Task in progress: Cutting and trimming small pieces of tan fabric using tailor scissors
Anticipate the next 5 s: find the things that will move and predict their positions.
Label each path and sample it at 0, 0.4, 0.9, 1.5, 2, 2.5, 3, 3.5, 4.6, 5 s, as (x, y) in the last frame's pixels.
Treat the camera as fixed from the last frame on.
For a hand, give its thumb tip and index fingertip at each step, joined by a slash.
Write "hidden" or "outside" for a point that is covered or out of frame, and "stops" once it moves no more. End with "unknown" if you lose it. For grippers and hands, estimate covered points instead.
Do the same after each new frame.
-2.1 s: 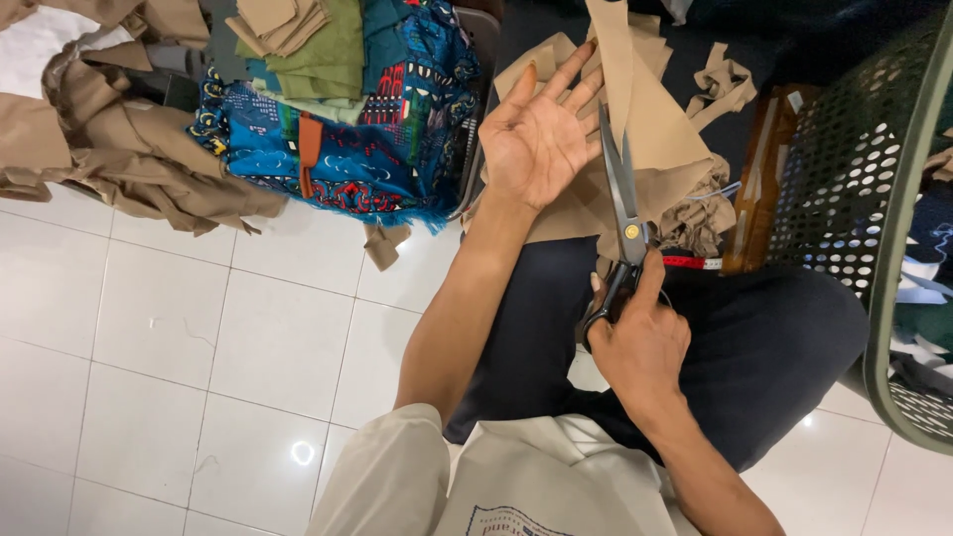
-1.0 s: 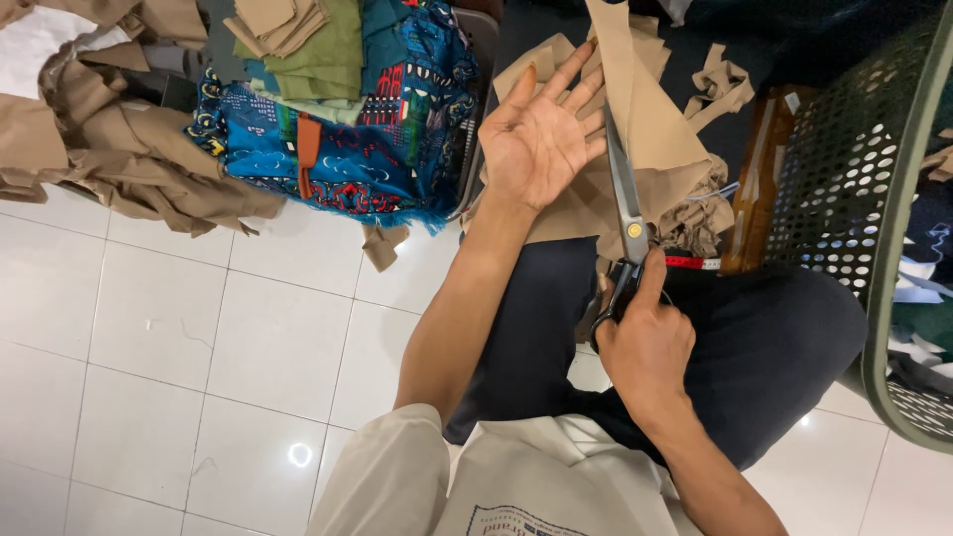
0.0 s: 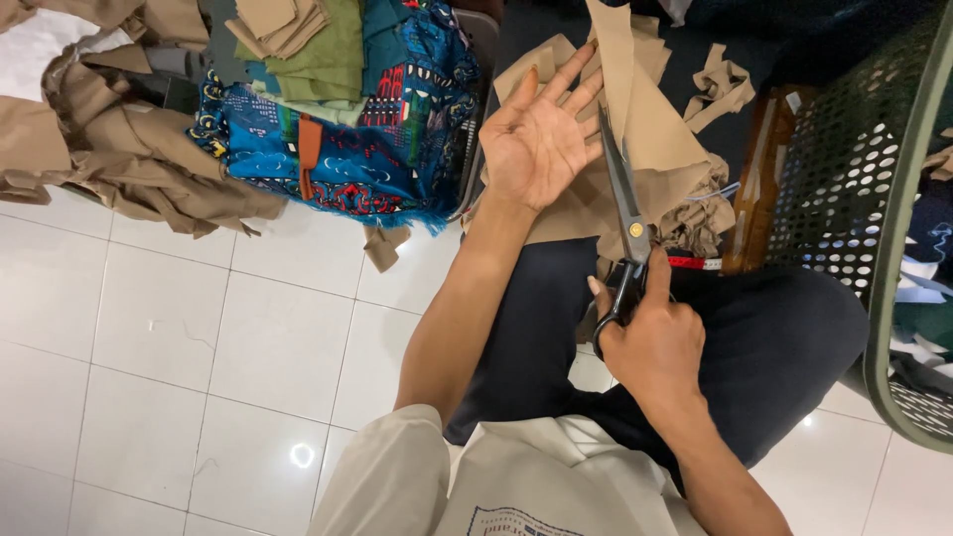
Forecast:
tailor scissors with black handles: (636, 231) (638, 217) (635, 199) (635, 198) (637, 198) (640, 193) (642, 185) (648, 214) (739, 250) (757, 192)
tan fabric piece: (651, 127) (658, 130) (657, 130) (658, 130) (657, 129) (662, 132) (661, 129) (637, 135) (631, 140) (643, 137)
left hand: (531, 74)/(595, 46) (548, 78)/(611, 47) (548, 78)/(608, 43) (546, 79)/(607, 42) (545, 78)/(605, 43) (556, 82)/(617, 54) (557, 81)/(621, 59) (571, 71)/(603, 110) (601, 87)/(612, 92) (621, 96)/(634, 93)
right hand: (597, 288)/(662, 248) (593, 274)/(662, 236) (589, 258)/(657, 219) (599, 260)/(659, 218) (607, 268)/(662, 217) (592, 254)/(657, 216) (598, 248)/(663, 208) (621, 282)/(658, 235) (667, 301)/(707, 278) (670, 212)/(723, 211)

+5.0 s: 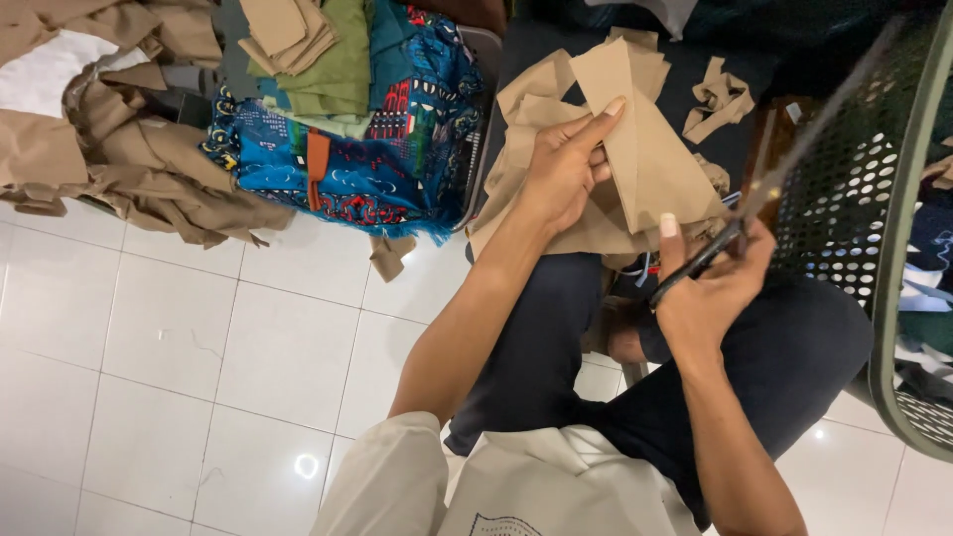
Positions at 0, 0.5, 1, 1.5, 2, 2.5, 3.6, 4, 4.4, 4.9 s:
tailor scissors with black handles: (755, 203) (754, 199) (777, 214) (771, 207) (797, 196) (747, 227) (706, 266) (696, 259) (698, 251) (703, 237)
tan fabric piece: (643, 149) (649, 148) (653, 149) (650, 157) (656, 170) (652, 156) (661, 91) (666, 93) (665, 94) (667, 103)
left hand: (620, 109)/(634, 106) (618, 105)/(630, 97) (627, 116)/(640, 105) (622, 113)/(628, 109) (613, 112)/(633, 113) (596, 96)/(619, 97) (570, 36)/(602, 32) (581, 40)/(617, 40) (587, 39)/(606, 30) (606, 39)/(637, 46)
right hand: (670, 222)/(722, 221) (657, 213)/(721, 209) (653, 218)/(723, 222) (640, 232)/(731, 218) (675, 240)/(742, 222) (692, 289)/(744, 239) (666, 315)/(721, 262) (653, 312)/(710, 253) (656, 309)/(712, 246) (675, 301)/(728, 237)

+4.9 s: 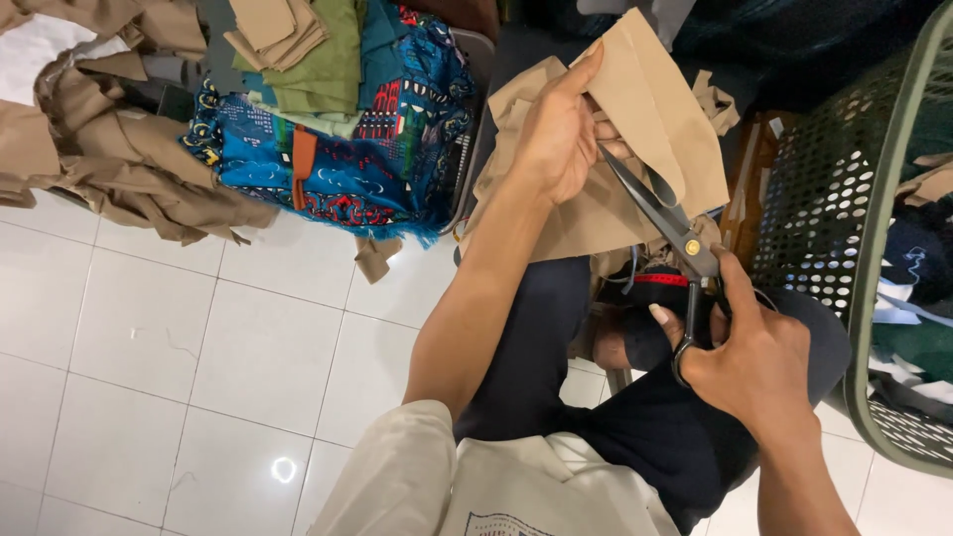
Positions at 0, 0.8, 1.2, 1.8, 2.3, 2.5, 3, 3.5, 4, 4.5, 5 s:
tailor scissors with black handles: (692, 247) (680, 225) (677, 221) (674, 219) (677, 219) (677, 219) (677, 219) (676, 213) (677, 212) (675, 211) (671, 206)
tan fabric piece: (660, 115) (666, 127) (670, 129) (670, 127) (672, 127) (672, 127) (674, 129) (680, 131) stops
left hand: (601, 50)/(631, 58) (569, 46)/(644, 82) (575, 49)/(652, 84) (570, 50)/(642, 94) (570, 52)/(651, 81) (570, 52)/(651, 68) (573, 54)/(653, 71) (581, 57)/(645, 97) (579, 56)/(654, 84) (580, 56)/(652, 88) (583, 57)/(665, 82)
right hand: (664, 310)/(716, 247) (683, 291)/(716, 230) (683, 299)/(711, 229) (688, 315)/(710, 227) (690, 307)/(711, 226) (694, 316)/(711, 227) (660, 281)/(711, 230) (665, 286)/(713, 228) (684, 308)/(711, 226) (662, 278)/(707, 228) (649, 272)/(707, 220)

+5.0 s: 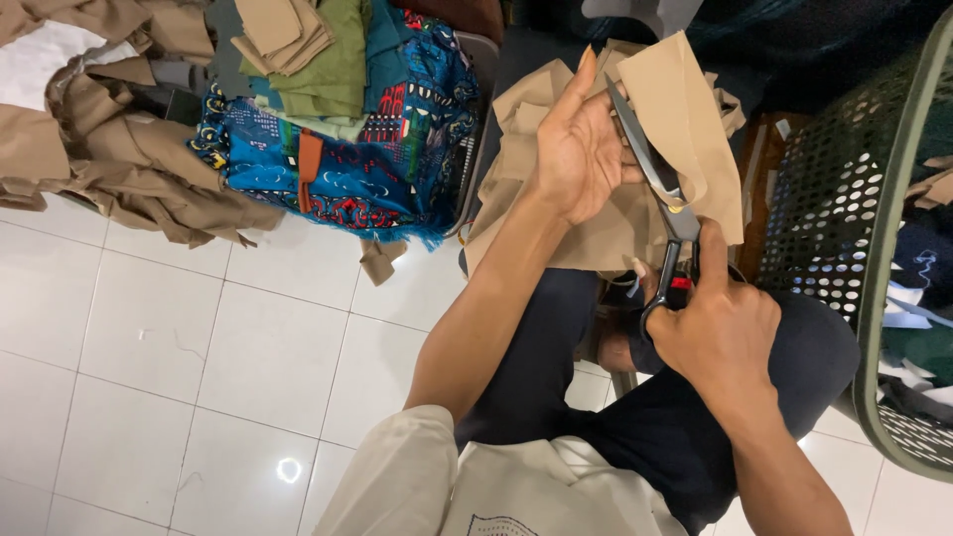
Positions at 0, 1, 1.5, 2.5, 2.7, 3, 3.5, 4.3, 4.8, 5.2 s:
tailor scissors with black handles: (675, 208) (678, 204) (678, 203) (675, 194) (673, 191) (672, 190) (676, 188) (708, 225) (792, 257) (758, 164)
tan fabric piece: (686, 136) (687, 136) (688, 137) (691, 141) (691, 142) (689, 142) (690, 141) (671, 153) (646, 198) (618, 231)
left hand: (585, 60)/(667, 85) (584, 60)/(666, 92) (584, 61)/(665, 87) (596, 65)/(679, 89) (594, 67)/(676, 87) (593, 65)/(670, 92) (593, 65)/(674, 87) (648, 91)/(633, 132) (674, 122)/(608, 151) (684, 164)/(618, 171)
right hand: (652, 275)/(710, 223) (684, 307)/(713, 221) (687, 305)/(712, 221) (682, 292)/(716, 215) (684, 298)/(715, 211) (686, 297)/(713, 209) (691, 299)/(715, 209) (674, 293)/(692, 245) (742, 300)/(743, 285) (717, 174)/(744, 196)

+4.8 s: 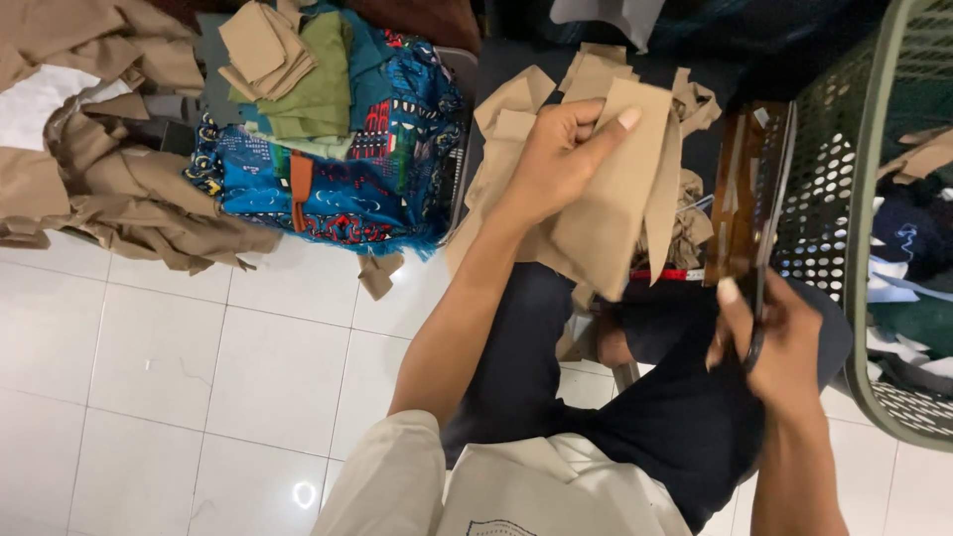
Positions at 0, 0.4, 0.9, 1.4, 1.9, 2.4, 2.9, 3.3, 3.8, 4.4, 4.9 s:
tailor scissors with black handles: (767, 238) (734, 152) (664, 130) (647, 132) hidden hidden hidden hidden hidden hidden hidden
tan fabric piece: (615, 191) (595, 225) (596, 222) (602, 220) (622, 189) (635, 197) (668, 185) (686, 169) (673, 157) (631, 132) (626, 158)
left hand: (635, 116)/(575, 148) (651, 156)/(589, 167) (626, 130)/(599, 172) (647, 134)/(648, 142) (658, 112)/(685, 102) (703, 106)/(750, 92) (728, 112)/(769, 63) (769, 29)/(794, 24) (775, 0)/outside outside (677, 0)/outside
right hand: (722, 284)/(724, 270) (695, 165)/(723, 185) (656, 160)/(674, 149) (623, 159)/(654, 148) (671, 132)/(667, 117) (744, 128)/(726, 124) (765, 131)/(743, 121) (749, 164)/(727, 154) (734, 193)/(728, 201) (718, 188)/(709, 193) (729, 215)/(711, 204)

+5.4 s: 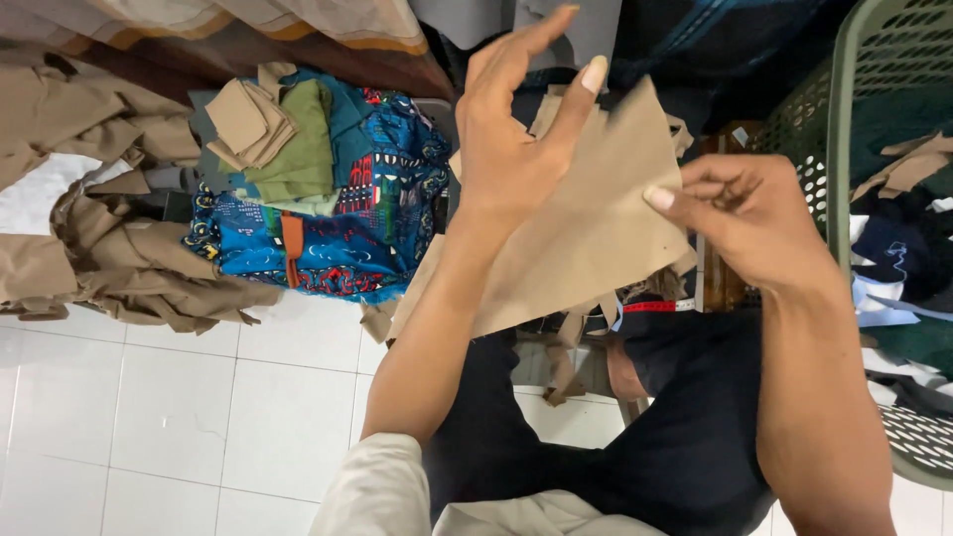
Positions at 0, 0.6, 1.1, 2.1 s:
tan fabric piece: (578, 223) (565, 247) (593, 159) (615, 209)
left hand: (592, 76)/(571, 16) (624, 296)/(654, 257) (608, 214)/(609, 149) (631, 269)/(621, 221)
right hand: (653, 197)/(648, 200) (665, 190)/(656, 180) (669, 213)/(656, 204) (747, 143)/(737, 136)

